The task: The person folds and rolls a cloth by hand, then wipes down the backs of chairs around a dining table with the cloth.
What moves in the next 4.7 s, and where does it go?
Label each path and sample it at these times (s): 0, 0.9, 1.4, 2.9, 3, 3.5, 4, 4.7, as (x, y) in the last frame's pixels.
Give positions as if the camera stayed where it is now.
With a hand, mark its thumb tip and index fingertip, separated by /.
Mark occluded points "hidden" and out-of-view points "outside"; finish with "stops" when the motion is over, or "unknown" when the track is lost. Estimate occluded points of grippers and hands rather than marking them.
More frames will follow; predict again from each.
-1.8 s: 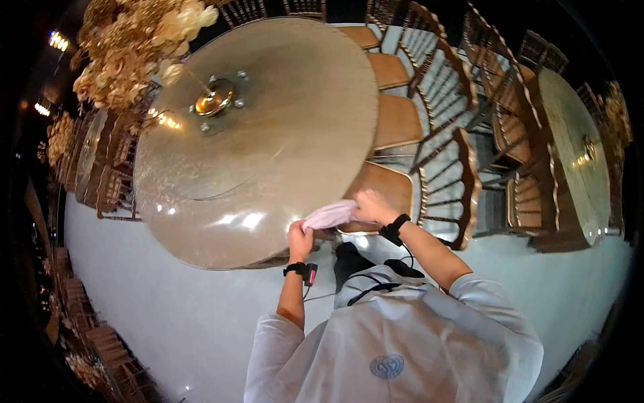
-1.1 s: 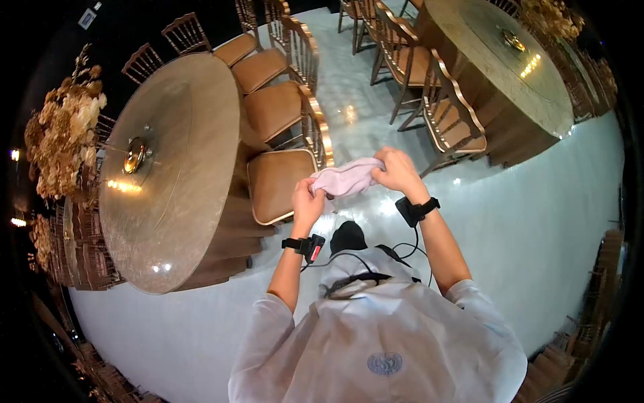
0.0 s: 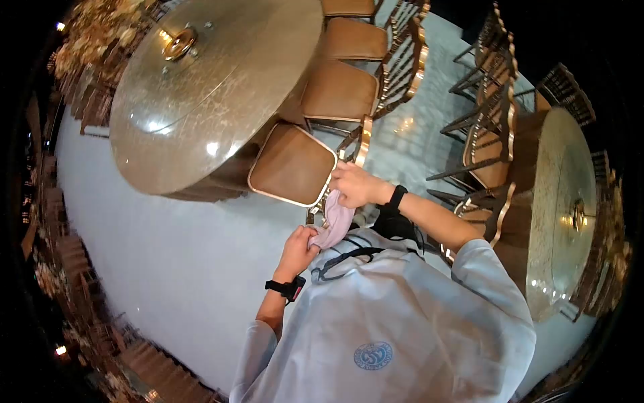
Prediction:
pink cloth: (335, 220) (327, 227) (344, 199) (342, 183) (344, 179) (340, 190) (333, 201) (351, 162)
left hand: (316, 244)/(314, 235) (321, 252)/(313, 249) (336, 232)/(326, 227) (339, 201)/(323, 192) (340, 199)/(323, 190) (336, 213)/(321, 202) (329, 219)/(313, 212) (353, 186)/(336, 176)
right hand: (342, 199)/(336, 191) (341, 198)/(325, 197) (357, 165)/(347, 165) (361, 174)/(344, 167) (362, 166)/(347, 159) (362, 173)/(348, 168) (355, 185)/(339, 180) (365, 140)/(352, 138)

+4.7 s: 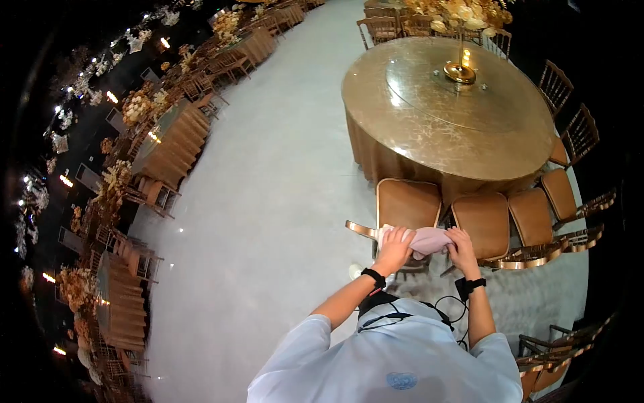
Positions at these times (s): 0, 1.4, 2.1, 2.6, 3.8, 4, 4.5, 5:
pink cloth: (428, 240) (398, 239) (430, 242) (399, 237) (428, 239) (424, 240) (395, 236) (379, 234)
left hand: (409, 249)/(413, 231) (381, 243)/(382, 226) (413, 252)/(420, 234) (382, 244)/(386, 227) (408, 249)/(416, 231) (403, 247)/(411, 230) (373, 242)/(378, 226) (358, 237)/(361, 219)
right hand: (449, 245)/(446, 233) (417, 249)/(412, 235) (452, 246)/(448, 235) (422, 242)/(417, 232) (450, 245)/(447, 233) (446, 246)/(444, 235) (419, 248)/(413, 233) (397, 248)/(392, 234)

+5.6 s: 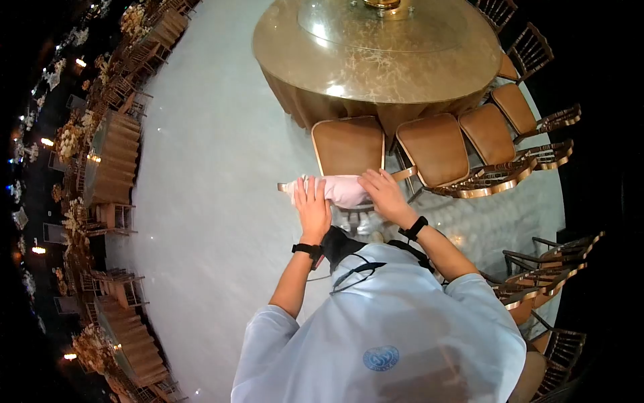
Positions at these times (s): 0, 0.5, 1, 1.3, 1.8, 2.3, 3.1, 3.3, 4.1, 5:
pink cloth: (343, 189) (364, 186) (372, 183) (371, 182) (370, 177) (370, 183) (371, 185) (369, 185) (360, 139) (355, 185)
left hand: (326, 200)/(322, 181) (345, 199)/(342, 178) (368, 199)/(363, 179) (368, 190)/(359, 178) (365, 182)/(355, 176) (359, 189)/(355, 176) (340, 182)/(338, 179) (336, 183)/(330, 180) (312, 139)/(307, 134) (338, 195)/(334, 175)
right hand: (372, 194)/(361, 180) (393, 186)/(381, 173) (386, 193)/(385, 173) (375, 188)/(383, 172) (370, 176)/(382, 172) (377, 185)/(383, 174) (408, 186)/(405, 169) (409, 182)/(407, 168) (414, 143)/(414, 135) (375, 188)/(376, 172)

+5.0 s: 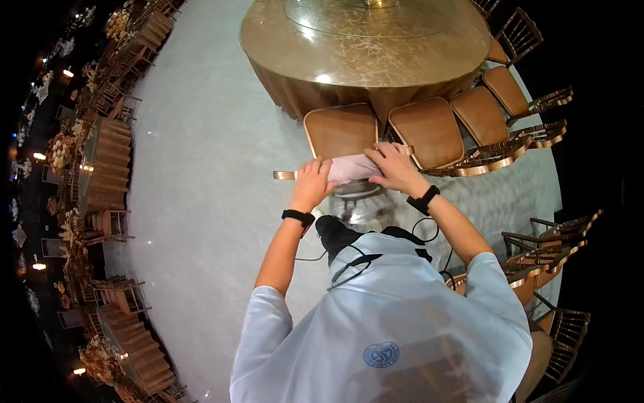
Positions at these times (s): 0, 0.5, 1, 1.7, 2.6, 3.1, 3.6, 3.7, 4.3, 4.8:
pink cloth: (352, 168) (350, 168) (344, 168) (353, 168) (323, 173) (321, 173) (347, 164) (360, 163) (369, 165) (370, 164)
left hand: (336, 180)/(330, 159) (334, 182)/(329, 165) (336, 181)/(330, 163) (340, 181)/(336, 161) (307, 189)/(306, 167) (299, 186)/(305, 164) (324, 188)/(334, 167) (341, 190)/(351, 168) (364, 183)/(360, 161) (361, 175)/(358, 163)
right hand: (373, 170)/(372, 153) (372, 176)/(367, 156) (358, 175)/(354, 158) (371, 168)/(366, 157) (341, 184)/(332, 167) (340, 182)/(331, 168) (368, 162)/(356, 153) (383, 162)/(372, 152) (380, 172)/(380, 152) (379, 172)/(382, 153)

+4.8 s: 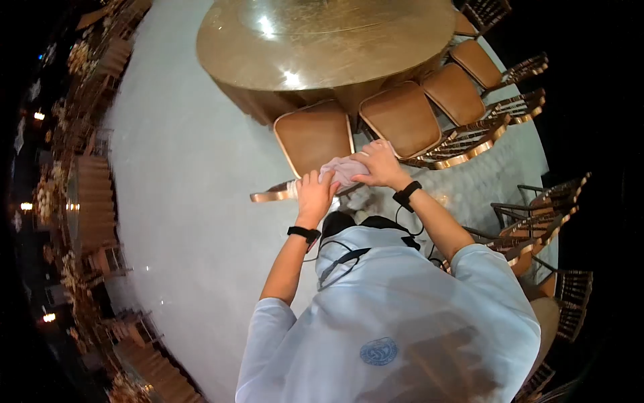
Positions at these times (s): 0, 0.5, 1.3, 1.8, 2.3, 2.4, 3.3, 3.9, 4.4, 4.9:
pink cloth: (344, 171) (345, 171) (359, 165) (364, 160) (402, 149) (412, 148) (480, 146) (458, 145) (452, 145) (454, 141)
left hand: (337, 184)/(332, 172) (338, 185)/(332, 171) (338, 185)/(332, 170) (339, 182)/(329, 168) (367, 171)/(363, 160) (376, 170)/(373, 158) (463, 164)/(462, 151) (424, 158)/(424, 150) (419, 160)/(418, 143) (413, 161)/(414, 143)
right hand: (354, 179)/(355, 159) (354, 180)/(354, 157) (381, 160)/(389, 142) (390, 145)/(378, 133) (434, 140)/(414, 122) (443, 139)/(423, 122) (499, 140)/(494, 124) (485, 141)/(480, 127) (481, 144)/(475, 126) (486, 137)/(476, 118)

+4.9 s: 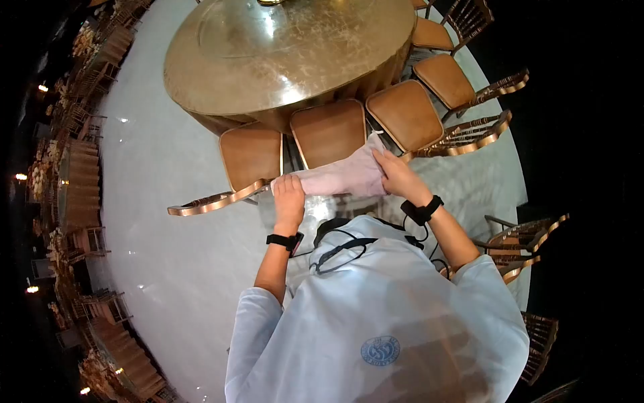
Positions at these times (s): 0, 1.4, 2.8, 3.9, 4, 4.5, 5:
pink cloth: (341, 176) (347, 181) (346, 180) (349, 179) (350, 179) (368, 173) (376, 173)
left hand: (294, 194)/(295, 176) (332, 195)/(324, 182) (329, 194)/(323, 183) (344, 195)/(342, 173) (343, 193)/(342, 171) (359, 193)/(359, 166) (362, 184)/(356, 177)
right hand: (386, 174)/(374, 151) (371, 183)/(366, 173) (367, 183)/(365, 173) (366, 183)/(368, 175) (366, 184)/(368, 174) (383, 180)/(391, 166) (394, 174)/(392, 167)

